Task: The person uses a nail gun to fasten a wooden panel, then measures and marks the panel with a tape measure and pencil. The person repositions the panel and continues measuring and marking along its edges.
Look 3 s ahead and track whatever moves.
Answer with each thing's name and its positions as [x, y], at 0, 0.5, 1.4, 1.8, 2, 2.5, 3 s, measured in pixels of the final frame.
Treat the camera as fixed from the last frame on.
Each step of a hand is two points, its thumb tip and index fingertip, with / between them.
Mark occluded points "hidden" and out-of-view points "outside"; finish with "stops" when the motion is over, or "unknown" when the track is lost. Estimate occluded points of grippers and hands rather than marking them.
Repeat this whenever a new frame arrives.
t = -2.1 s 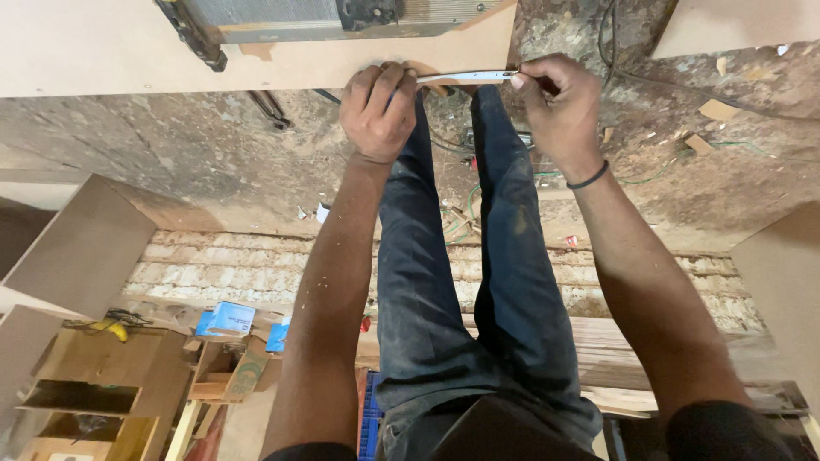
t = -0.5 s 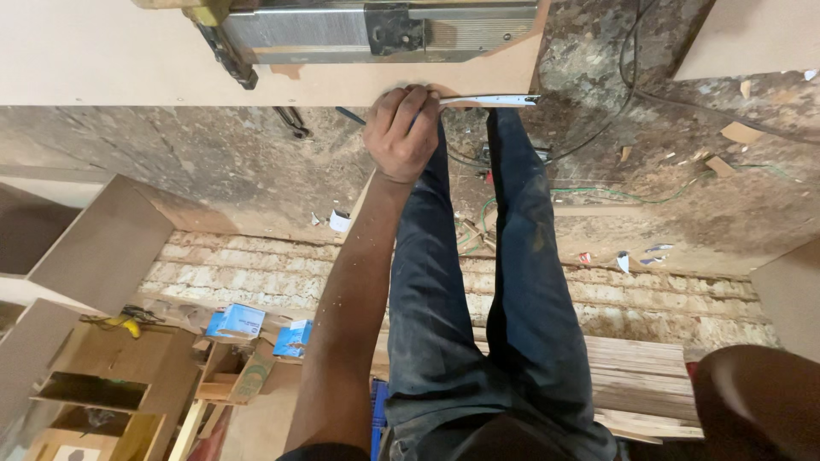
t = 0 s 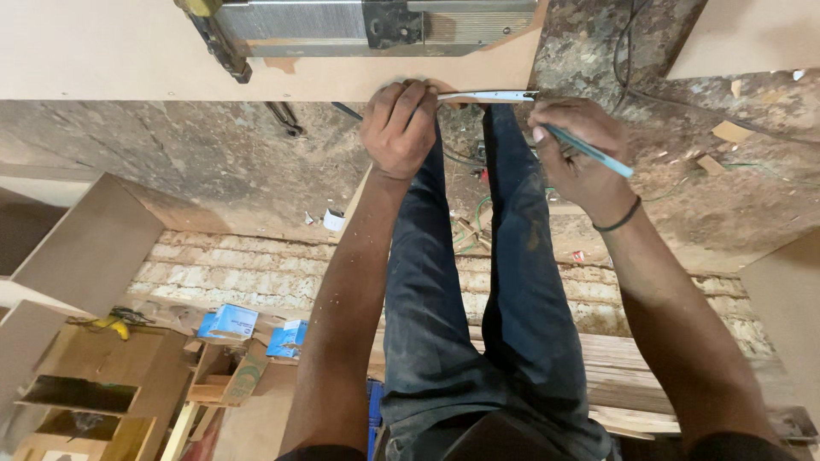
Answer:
light blue pen: [586, 149] [584, 146] [577, 133] stops

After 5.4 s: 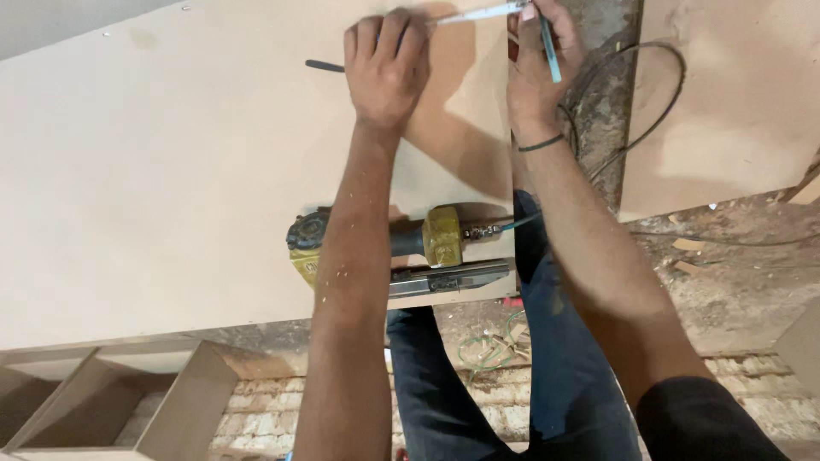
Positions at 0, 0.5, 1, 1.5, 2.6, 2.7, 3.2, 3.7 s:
tape measure with white blade and black strap: [433, 23] [444, 122] [433, 129] stops
light blue pen: [548, 46] [547, 134] [539, 141] [539, 144] stops
left hand: [436, 11]/[433, 2] [437, 121]/[435, 107] [426, 134]/[427, 121] [435, 128]/[436, 116] [426, 120]/[427, 109] [428, 120]/[428, 111] [436, 120]/[429, 110] [431, 128]/[426, 121]
right hand: [531, 9]/outside [526, 104]/[534, 86] [522, 114]/[527, 107] [528, 115]/[524, 113] [524, 110]/[528, 97] [522, 111]/[527, 97] stops

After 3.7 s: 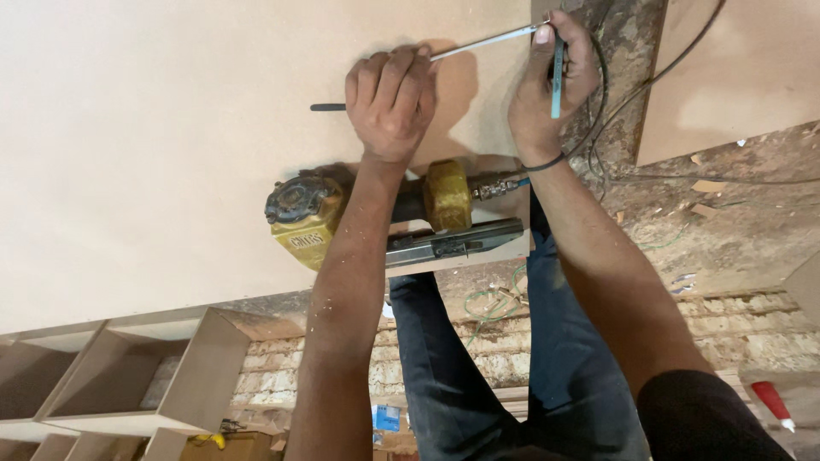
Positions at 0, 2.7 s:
tape measure with white blade and black strap: [436, 58] [290, 77]
left hand: [430, 59]/[424, 49] [270, 82]/[266, 80]
right hand: [546, 33]/[550, 21] outside/[572, 36]

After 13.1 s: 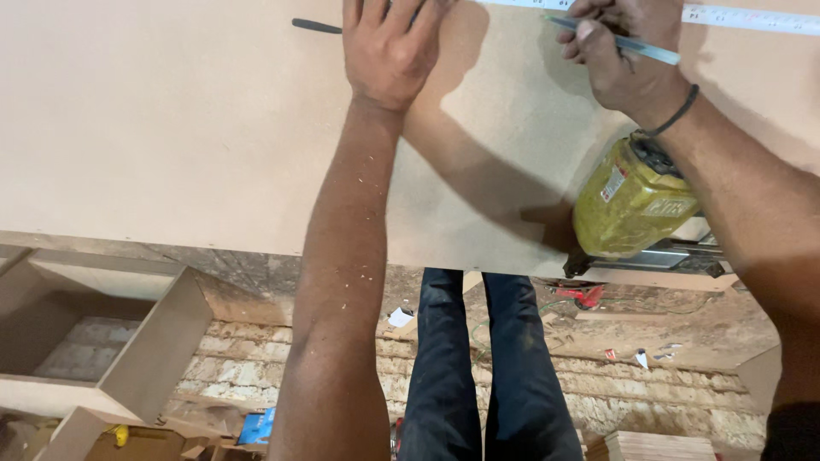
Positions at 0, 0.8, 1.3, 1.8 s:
tape measure with white blade and black strap: [480, 3] outside stops
right hand: [584, 11]/[570, 14] [577, 21]/[574, 23] [567, 21]/[573, 24] [583, 21]/[578, 24]

